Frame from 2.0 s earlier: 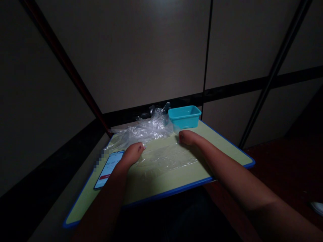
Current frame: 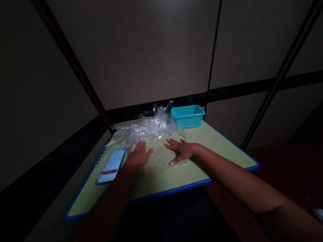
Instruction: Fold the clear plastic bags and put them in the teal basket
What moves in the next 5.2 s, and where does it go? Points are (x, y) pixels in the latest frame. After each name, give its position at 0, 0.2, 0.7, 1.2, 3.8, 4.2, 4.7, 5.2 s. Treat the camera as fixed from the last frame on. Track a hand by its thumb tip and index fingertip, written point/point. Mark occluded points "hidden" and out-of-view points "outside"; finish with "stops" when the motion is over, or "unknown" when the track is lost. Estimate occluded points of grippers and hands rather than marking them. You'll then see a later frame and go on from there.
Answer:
flat clear plastic bag: (160, 159) (160, 157) (159, 159) (159, 160) (164, 153) (164, 152) stops
left hand: (153, 149)/(146, 142) (151, 145)/(147, 136) (143, 138)/(139, 130) (144, 138)/(141, 131) (158, 156)/(160, 158) (157, 153)/(156, 156) (153, 153)/(149, 156) (148, 149)/(147, 151)

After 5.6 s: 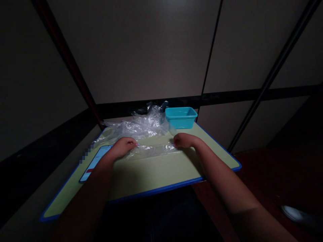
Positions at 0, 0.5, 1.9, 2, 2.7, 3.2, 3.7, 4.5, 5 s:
left hand: (138, 145)/(137, 148) (137, 143)/(136, 145) (137, 143)/(136, 146) (137, 143)/(136, 146) (138, 143)/(136, 146) (150, 146)/(152, 141) (157, 155)/(158, 143) (162, 156)/(157, 141) (160, 152)/(158, 143)
right hand: (178, 146)/(176, 147) (177, 143)/(175, 144) (176, 142)/(175, 142) (176, 142)/(175, 142) (175, 142)/(177, 141) (164, 141)/(165, 139) (156, 154)/(155, 142) (163, 147)/(163, 137) (161, 156)/(160, 144)

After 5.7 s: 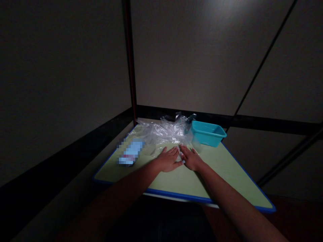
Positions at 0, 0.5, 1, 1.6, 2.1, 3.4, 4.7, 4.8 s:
flat clear plastic bag: (178, 152) (176, 151) (171, 154) stops
left hand: (183, 162)/(181, 150) (194, 164)/(184, 150) (168, 159)/(163, 150) (166, 146)/(165, 145) (163, 148)/(163, 147) (163, 147)/(162, 146) (164, 150)/(165, 151) (164, 150)/(166, 151)
right hand: (181, 153)/(180, 145) (181, 160)/(178, 147) (178, 153)/(179, 145) (176, 147)/(172, 145) (181, 145)/(178, 145) (180, 147)/(178, 148) (175, 154)/(170, 152) (176, 154)/(170, 151)

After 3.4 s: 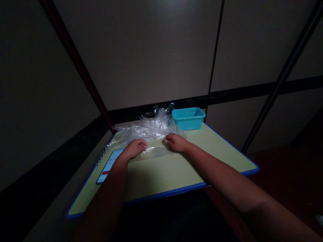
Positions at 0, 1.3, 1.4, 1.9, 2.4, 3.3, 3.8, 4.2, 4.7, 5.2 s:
left hand: (147, 148)/(147, 147) (150, 150)/(151, 151) (150, 151)/(152, 151) (149, 145)/(148, 148) (148, 148)/(146, 149) (152, 139)/(152, 139) (144, 132)/(153, 137) (138, 128)/(141, 133) (135, 129)/(132, 139) (148, 139)/(146, 144)
right hand: (166, 142)/(165, 143) (162, 151)/(156, 151) (162, 150)/(156, 150) (158, 155)/(152, 152) stops

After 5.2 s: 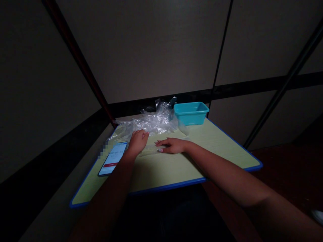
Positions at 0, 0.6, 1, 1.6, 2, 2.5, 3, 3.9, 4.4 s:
left hand: (149, 134)/(147, 138) (152, 143)/(149, 144) (152, 146)/(149, 146) (151, 145)/(147, 146) (152, 146)/(148, 145) (153, 142)/(148, 146) (150, 146)/(146, 144) (150, 142)/(150, 143) (150, 143)/(151, 143)

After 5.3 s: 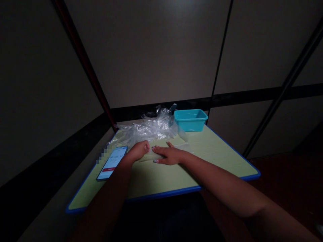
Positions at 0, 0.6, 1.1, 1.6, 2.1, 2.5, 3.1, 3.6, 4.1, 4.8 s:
flat clear plastic bag: (154, 153) (156, 152) (159, 150) (157, 152) (156, 153) (156, 154) (158, 154) (158, 154) (158, 154) (162, 152)
left hand: (148, 150)/(149, 150) (154, 139)/(155, 133) (163, 149)/(159, 143) (128, 129)/(146, 127) (139, 132)/(153, 137) (141, 130)/(150, 135) (141, 133)/(150, 137) (140, 133)/(144, 137) (147, 137)/(148, 142) (153, 150)/(153, 150)
right hand: (155, 163)/(151, 149) (156, 166)/(151, 148) (159, 155)/(158, 144) (161, 150)/(158, 139) unknown

